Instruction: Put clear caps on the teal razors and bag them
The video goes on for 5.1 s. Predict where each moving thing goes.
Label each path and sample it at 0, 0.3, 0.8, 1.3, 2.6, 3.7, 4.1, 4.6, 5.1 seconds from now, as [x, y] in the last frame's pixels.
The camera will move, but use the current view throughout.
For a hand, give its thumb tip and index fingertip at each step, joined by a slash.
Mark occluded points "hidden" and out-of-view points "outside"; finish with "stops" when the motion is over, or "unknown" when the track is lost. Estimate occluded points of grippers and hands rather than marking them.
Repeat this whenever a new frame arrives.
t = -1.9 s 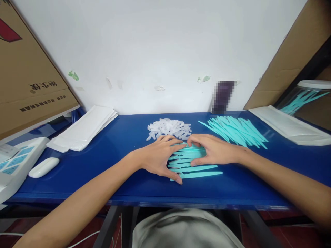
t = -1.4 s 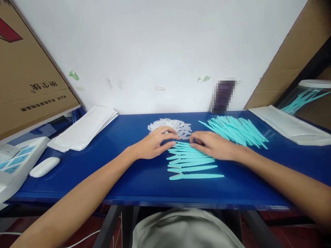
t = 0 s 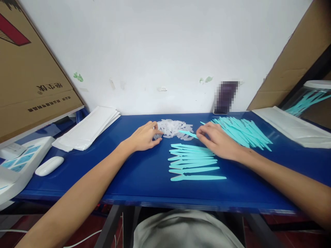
teal razor: [190, 147] [190, 147] [190, 147] [190, 147] [190, 147] [194, 144] [196, 137] [195, 132] [194, 130]
clear plastic cap: hidden hidden [165, 141] [170, 134] [173, 138] hidden hidden hidden hidden
clear plastic cap: hidden hidden hidden hidden hidden [171, 142] [171, 133] [170, 130] [171, 127]
left hand: [162, 139]/[164, 135] [160, 142]/[167, 142] [163, 143]/[165, 144] [168, 137]/[169, 135] [168, 139]/[170, 138] [170, 142]/[167, 142] [168, 136]/[170, 136] [168, 131]/[168, 132] [166, 128]/[167, 129]
right hand: [197, 134]/[200, 140] [200, 132]/[202, 137] [196, 137]/[198, 141] [196, 135]/[196, 138] [195, 141]/[194, 142] [202, 148]/[206, 150] [201, 142]/[206, 145] [199, 134]/[201, 136] [201, 132]/[201, 135]

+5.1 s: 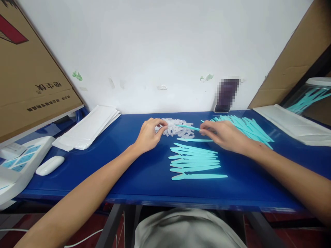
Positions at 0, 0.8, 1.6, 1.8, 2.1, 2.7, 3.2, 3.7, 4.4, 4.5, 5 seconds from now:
teal razor: [194, 129] [193, 139] hidden hidden hidden hidden hidden hidden hidden hidden hidden
teal razor: [193, 147] [193, 147] [194, 147] [194, 146] [194, 136] [193, 131] [192, 134] hidden hidden hidden hidden
teal razor: hidden hidden hidden hidden [193, 152] [193, 152] [193, 152] [193, 152] [194, 149] [194, 147] [193, 134]
clear plastic cap: [171, 125] [174, 137] hidden hidden hidden hidden hidden hidden hidden hidden hidden
clear plastic cap: hidden hidden hidden hidden [169, 129] [172, 131] [178, 133] hidden hidden hidden hidden
left hand: [167, 127]/[167, 128] [170, 134]/[174, 130] [170, 138]/[171, 140] [170, 134]/[172, 136] [168, 132]/[168, 131] [169, 132]/[169, 133] [177, 133]/[176, 134] [164, 136]/[163, 134] [168, 129]/[172, 125] [170, 129]/[171, 128] [169, 125]/[168, 125]
right hand: [201, 131]/[202, 134] [199, 138]/[198, 140] [198, 149]/[201, 149] [199, 151]/[203, 152] [199, 141]/[201, 143] [201, 131]/[198, 133] [198, 133]/[196, 134] [198, 146]/[197, 146] [202, 153]/[205, 155] [202, 151]/[205, 154] [199, 139]/[203, 143]

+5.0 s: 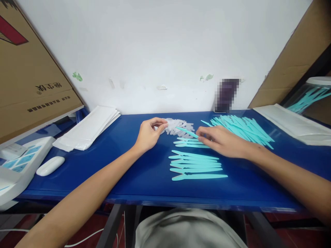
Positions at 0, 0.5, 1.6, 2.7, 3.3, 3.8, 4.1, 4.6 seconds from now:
teal razor: [194, 155] [194, 155] [194, 155] [196, 136] [195, 133] [193, 128] [190, 131] [192, 133]
clear plastic cap: hidden hidden hidden hidden [160, 137] [164, 124] [162, 121] [170, 128]
left hand: [168, 125]/[168, 125] [171, 128]/[171, 129] [166, 136]/[172, 133] [163, 138]/[168, 136] [159, 139]/[164, 138] [165, 126]/[168, 123] [164, 122]/[162, 119] [167, 129]/[168, 128]
right hand: [199, 139]/[203, 143] [198, 135]/[200, 140] [197, 149]/[200, 151] [202, 142]/[204, 143] [199, 139]/[200, 140] [198, 134]/[198, 136] stops

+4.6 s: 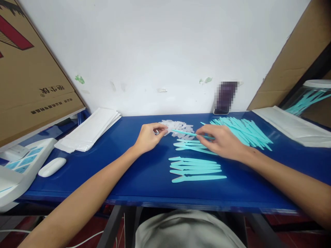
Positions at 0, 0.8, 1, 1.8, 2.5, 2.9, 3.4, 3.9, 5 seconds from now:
teal razor: [191, 134] [193, 138] [194, 141] hidden hidden hidden hidden hidden hidden
teal razor: [192, 160] [192, 160] [192, 160] [192, 160] [194, 151] [192, 135] [190, 133] [190, 133] hidden
clear plastic cap: [170, 130] [176, 136] hidden hidden hidden hidden hidden hidden hidden
clear plastic cap: hidden hidden hidden [155, 139] [167, 143] [169, 138] [166, 128] [173, 131] hidden
left hand: [167, 131]/[168, 130] [173, 136]/[174, 136] [172, 136]/[172, 136] [157, 142]/[158, 141] [163, 142]/[166, 143] [166, 136]/[166, 137] [164, 128]/[166, 127] [170, 134]/[173, 134] [162, 142]/[166, 142]
right hand: [199, 136]/[197, 138] [198, 138]/[195, 139] [200, 142]/[198, 144] [198, 160]/[197, 158] [201, 155]/[204, 158] [197, 139]/[198, 140] [197, 133]/[194, 136] [196, 133]/[194, 137] [197, 153]/[197, 144]

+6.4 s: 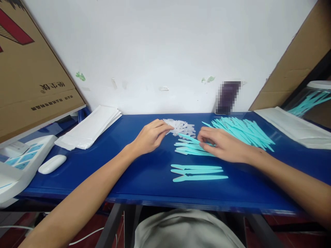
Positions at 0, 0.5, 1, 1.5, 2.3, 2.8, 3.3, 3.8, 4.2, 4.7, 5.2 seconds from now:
teal razor: [197, 167] [197, 167] [197, 167] [197, 167] [198, 153] [194, 138] [194, 140] [197, 146] hidden hidden hidden
teal razor: [197, 171] [197, 171] [197, 171] [197, 171] [197, 171] [197, 171] [197, 171] [197, 171] [197, 171] [199, 170] [195, 144]
clear plastic cap: [173, 130] [183, 139] hidden hidden hidden hidden hidden hidden hidden hidden hidden
clear plastic cap: hidden hidden [156, 141] [167, 144] [168, 131] [173, 129] [175, 133] hidden hidden hidden hidden
left hand: [167, 131]/[174, 130] [177, 139]/[183, 138] [152, 135]/[158, 135] [164, 144]/[166, 145] [165, 131]/[168, 131] [169, 131]/[173, 131] [171, 133]/[175, 133] [175, 136]/[179, 134] [165, 134]/[170, 133] [168, 138]/[167, 139] [171, 139]/[175, 136]
right hand: [203, 145]/[206, 147] [200, 142]/[200, 145] [201, 147]/[203, 150] [200, 169]/[203, 167] [201, 156]/[204, 158] [202, 144]/[201, 147] [201, 145]/[200, 147] [200, 148]/[201, 151] [200, 161]/[201, 161] [204, 172]/[205, 172] [202, 150]/[205, 153]

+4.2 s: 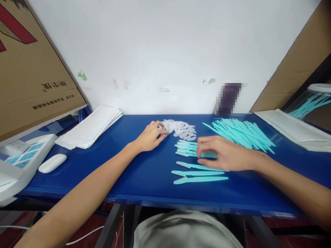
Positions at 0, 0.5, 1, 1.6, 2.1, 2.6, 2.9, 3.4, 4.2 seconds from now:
teal razor: [198, 173] [199, 171] [196, 145] [194, 138] [193, 136] [194, 137] [197, 140] hidden hidden
teal razor: [201, 179] [201, 179] [201, 179] [201, 179] [201, 179] [201, 179] [201, 179] [201, 179] [197, 169]
clear plastic cap: hidden hidden [173, 137] [171, 136] [172, 130] [176, 133] [180, 138] hidden hidden
clear plastic cap: hidden hidden hidden hidden hidden hidden hidden [158, 129] [166, 136]
left hand: [166, 135]/[170, 134] [168, 139]/[167, 140] [171, 140]/[175, 137] [166, 139]/[171, 137] [174, 131]/[171, 130] [175, 132]/[173, 132] [180, 138]/[180, 137] [162, 129]/[161, 131] [162, 137]/[162, 138]
right hand: [200, 162]/[201, 162] [204, 174]/[205, 173] [203, 151]/[206, 154] [199, 141]/[198, 144] [200, 138]/[198, 140] [200, 140]/[198, 142] [199, 142]/[196, 143] [199, 155]/[203, 159] [202, 171]/[205, 172]

